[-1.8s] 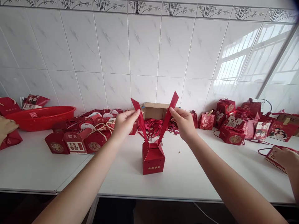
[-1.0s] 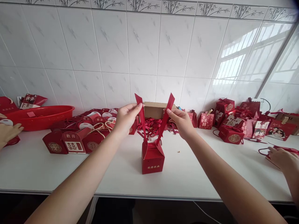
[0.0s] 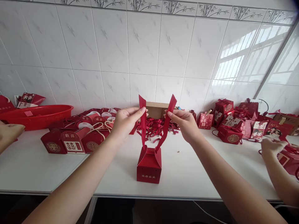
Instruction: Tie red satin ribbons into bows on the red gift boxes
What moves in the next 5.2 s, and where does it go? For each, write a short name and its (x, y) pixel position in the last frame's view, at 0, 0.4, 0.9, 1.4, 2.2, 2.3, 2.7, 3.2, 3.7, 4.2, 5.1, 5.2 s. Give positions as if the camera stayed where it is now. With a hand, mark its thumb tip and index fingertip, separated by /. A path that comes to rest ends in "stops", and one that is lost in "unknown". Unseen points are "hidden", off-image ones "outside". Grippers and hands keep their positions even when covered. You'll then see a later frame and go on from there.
red satin ribbon: (165, 131) (163, 130) (162, 133) (155, 127) (153, 147) (153, 155) (155, 155) (154, 156) (155, 157) (161, 150) (154, 152) (154, 152)
left hand: (146, 108)/(147, 110) (143, 105)/(144, 107) (150, 108)/(151, 113) (154, 126)/(153, 119) (125, 142)/(124, 140) (117, 154)/(116, 151) (144, 151)/(139, 151) (151, 156)/(144, 153) (150, 158)/(136, 161) (160, 157)/(154, 146) (148, 149)/(146, 148) (149, 149)/(144, 152)
right hand: (169, 113)/(166, 114) (168, 113)/(165, 115) (164, 112)/(162, 112) (159, 124)/(151, 126) (187, 143)/(188, 151) (193, 156)/(195, 164) (167, 152)/(168, 154) (156, 160)/(167, 157) (165, 155)/(176, 164) (172, 146)/(171, 150) (157, 150)/(156, 154) (156, 150)/(155, 154)

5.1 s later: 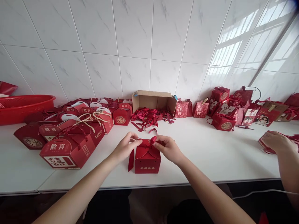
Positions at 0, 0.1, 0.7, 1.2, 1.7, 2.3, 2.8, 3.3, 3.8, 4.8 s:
red satin ribbon: (148, 144) (148, 144) (147, 140) (145, 140) (145, 145) (144, 143) (145, 142) (146, 147) (146, 149) (148, 152)
left hand: (141, 140)/(139, 139) (143, 141)/(138, 143) (151, 131)/(150, 131) (141, 142)/(138, 144) (142, 147)/(142, 149) (141, 143)/(142, 145) (144, 149)/(143, 148) (141, 147)/(142, 149) (140, 146)/(142, 148) (137, 148)/(137, 149)
right hand: (152, 141)/(151, 145) (151, 142)/(150, 146) (146, 147)/(144, 152) (146, 143)/(149, 139) (148, 146)/(144, 145) (145, 145)/(144, 150) (146, 143)/(143, 149) (154, 147)/(148, 147) (147, 140)/(144, 136) (151, 152)/(141, 156)

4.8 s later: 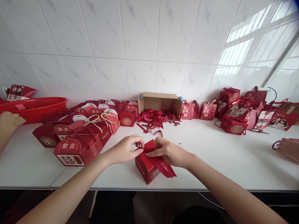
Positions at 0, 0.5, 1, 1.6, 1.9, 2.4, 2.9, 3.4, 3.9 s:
left hand: (143, 149)/(143, 150) (145, 154)/(142, 154) (149, 148)/(146, 153) (155, 147)/(152, 152) (155, 149)/(151, 154) (153, 145)/(152, 150) (155, 151)/(151, 155) (155, 149)/(151, 153) (152, 148)/(148, 153)
right hand: (157, 154)/(146, 158) (157, 154)/(147, 160) (156, 155)/(148, 161) (160, 148)/(158, 148) (160, 143)/(164, 141) (158, 142)/(160, 139) (161, 140)/(166, 141) (160, 143)/(162, 150) (171, 139)/(168, 146)

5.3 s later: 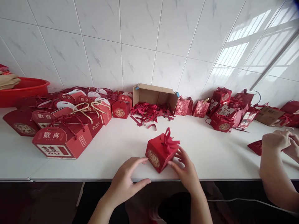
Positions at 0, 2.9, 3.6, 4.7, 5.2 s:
small red gift box with gold lettering: (161, 153) (226, 132) (226, 132) hidden hidden
red satin ribbon: (167, 141) (232, 124) (232, 124) hidden hidden
red gift box with red rope handles: (63, 140) (128, 146) (139, 131) (141, 130) (141, 129)
red satin ribbon: hidden hidden (153, 110) (190, 103) (138, 135)
left hand: (146, 178)/(148, 161) (129, 154)/(118, 137) (138, 136)/(135, 124) (142, 142)/(145, 139) (134, 132)/(139, 136)
right hand: (171, 160)/(176, 150) (209, 152)/(209, 148) (157, 109)/(153, 107) (185, 90)/(175, 86) (140, 106)/(132, 105)

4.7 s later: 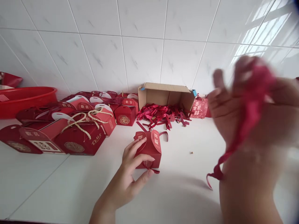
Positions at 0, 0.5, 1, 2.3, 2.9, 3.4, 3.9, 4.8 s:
red gift box with red rope handles: (148, 150) (147, 158) (147, 158) (147, 154) (147, 155) (147, 155) (148, 155) (147, 159)
red satin ribbon: (245, 118) (139, 187) (154, 172) (165, 177) (165, 178) (164, 179) (163, 180) (165, 181)
left hand: (150, 170)/(154, 164) (135, 166)/(144, 169) (151, 178)/(156, 187) (144, 154)/(136, 142) (143, 154)/(135, 142) (144, 154)/(136, 142) (144, 154)/(137, 142) (142, 156)/(137, 143)
right hand: (228, 90)/(206, 83) (138, 133)/(123, 130) (180, 99)/(185, 100) (157, 140)/(159, 136) (158, 142)/(159, 139) (158, 143)/(150, 136) (160, 142)/(157, 143) (160, 150)/(149, 144)

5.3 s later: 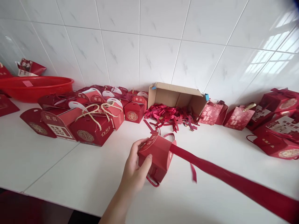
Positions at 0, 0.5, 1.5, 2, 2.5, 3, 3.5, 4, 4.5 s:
red gift box with red rope handles: (156, 157) (156, 156) (175, 177) stops
red satin ribbon: (181, 180) (191, 178) (192, 168) (193, 170) (152, 184) (149, 197) (149, 203) (153, 155) (165, 178)
left hand: (151, 151)/(148, 140) (151, 152)/(147, 138) (149, 151)/(150, 159) (152, 153)/(153, 164) (115, 147)/(114, 143) (145, 151)/(145, 160) (146, 197)/(152, 203) (131, 148)/(135, 151) (125, 134)/(128, 135)

